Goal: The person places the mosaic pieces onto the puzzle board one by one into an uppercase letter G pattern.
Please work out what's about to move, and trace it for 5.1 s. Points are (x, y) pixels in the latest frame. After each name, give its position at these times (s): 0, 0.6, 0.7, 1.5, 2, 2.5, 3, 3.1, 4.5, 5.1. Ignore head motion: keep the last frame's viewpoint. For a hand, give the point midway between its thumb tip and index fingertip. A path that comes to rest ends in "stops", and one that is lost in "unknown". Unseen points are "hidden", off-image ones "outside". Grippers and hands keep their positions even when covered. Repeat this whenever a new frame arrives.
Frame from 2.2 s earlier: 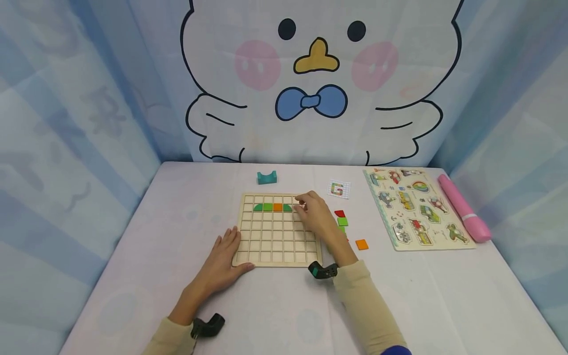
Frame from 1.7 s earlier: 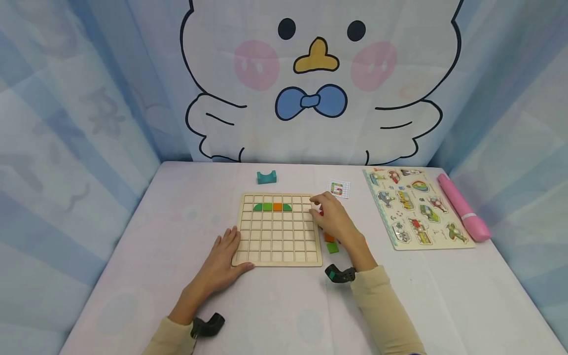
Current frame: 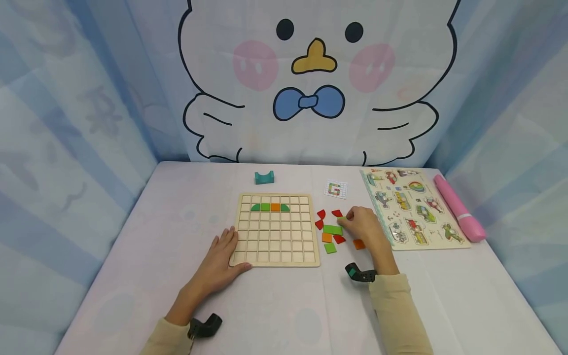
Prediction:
light green square tile: (340, 221) (341, 215) (339, 213) (309, 201) (290, 202) (275, 206) (264, 208) (262, 209) (254, 215) (255, 216)
right hand: (344, 220) (343, 215) (341, 213) (312, 200) (294, 202) (278, 204) (267, 208) (266, 209) (258, 214) (261, 212)

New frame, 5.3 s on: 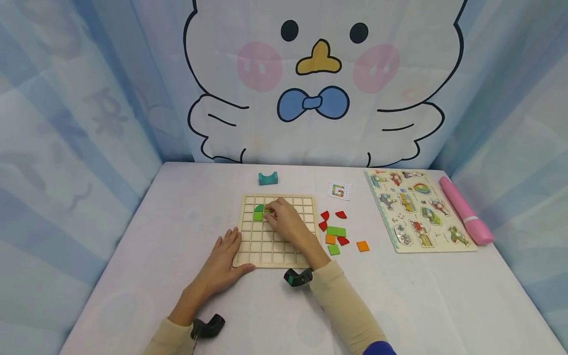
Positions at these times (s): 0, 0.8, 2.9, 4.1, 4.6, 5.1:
orange square tile: (331, 240) hidden (331, 238) (322, 229) (309, 223) (295, 218)
right hand: (266, 212) (284, 211) (328, 237) (323, 229) (312, 223) (297, 219)

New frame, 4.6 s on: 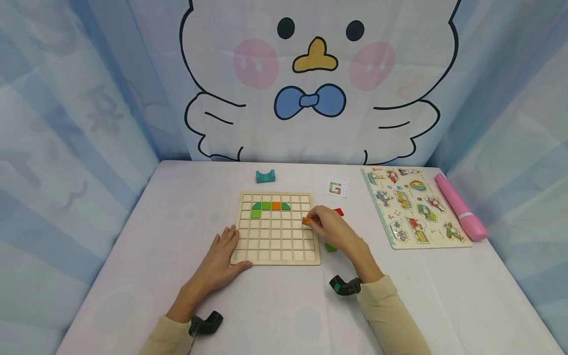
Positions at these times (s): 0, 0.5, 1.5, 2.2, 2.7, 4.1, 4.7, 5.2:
orange square tile: (306, 221) (292, 216) (264, 216) (255, 222) stops
right hand: (309, 221) (295, 217) (268, 215) (258, 220) (258, 220) (271, 218) (286, 218) (300, 217)

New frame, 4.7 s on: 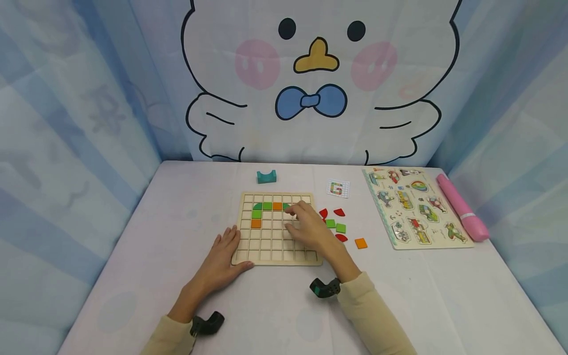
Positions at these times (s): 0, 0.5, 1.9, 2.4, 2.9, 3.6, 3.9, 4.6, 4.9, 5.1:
light green square tile: (331, 224) hidden (330, 222) (330, 221) (328, 217) (311, 213) (297, 210) (275, 215) (268, 219) (265, 222)
right hand: (287, 218) (301, 217) (330, 222) (330, 223) (327, 219) (311, 212) (299, 209) (278, 214) (272, 218) (268, 220)

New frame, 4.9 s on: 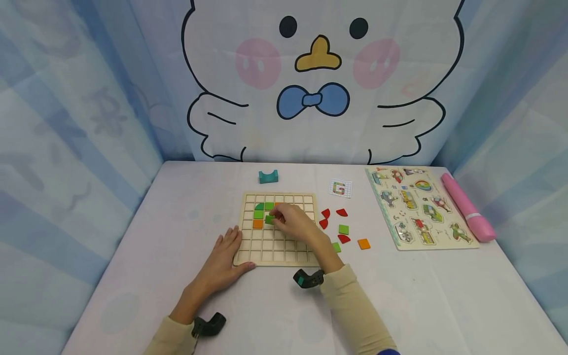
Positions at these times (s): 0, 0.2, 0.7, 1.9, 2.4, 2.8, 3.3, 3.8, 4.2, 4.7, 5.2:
light green square tile: (270, 220) (267, 222) (260, 230) (257, 234) stops
right hand: (274, 218) (270, 221) (263, 227) (260, 231) (267, 222) (275, 217) (287, 209) (302, 204) (313, 202) (323, 207) (326, 212)

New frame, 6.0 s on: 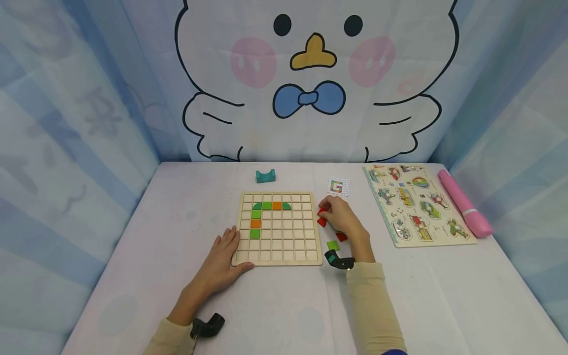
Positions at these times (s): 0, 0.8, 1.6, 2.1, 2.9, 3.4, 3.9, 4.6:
red quarter-circle tile: (322, 212) (307, 205) (282, 213) (267, 225) (253, 242) stops
right hand: (320, 210) (308, 206) (284, 214) (269, 225) (256, 240) (256, 243) (256, 244) (266, 229)

